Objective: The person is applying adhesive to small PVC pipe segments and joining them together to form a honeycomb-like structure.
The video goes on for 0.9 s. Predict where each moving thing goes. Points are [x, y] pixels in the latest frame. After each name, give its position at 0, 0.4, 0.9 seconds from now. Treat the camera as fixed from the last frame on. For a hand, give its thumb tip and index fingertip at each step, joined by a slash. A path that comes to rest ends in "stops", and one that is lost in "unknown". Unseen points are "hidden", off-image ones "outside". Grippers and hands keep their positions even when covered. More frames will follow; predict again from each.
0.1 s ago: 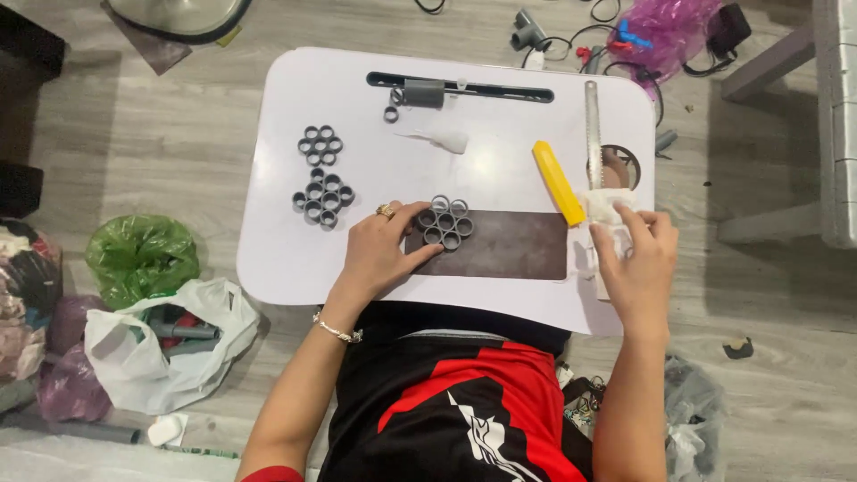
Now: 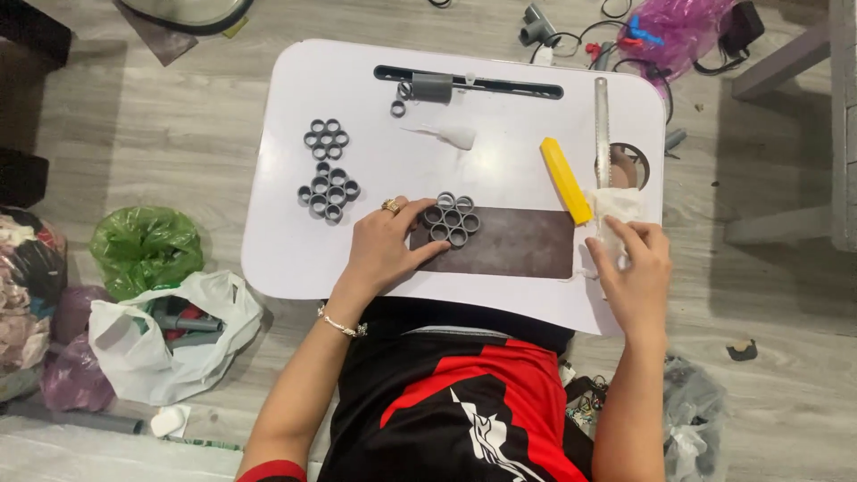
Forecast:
right hand: [591, 240]/[608, 221] [614, 239]/[612, 233] [641, 236]/[632, 230]

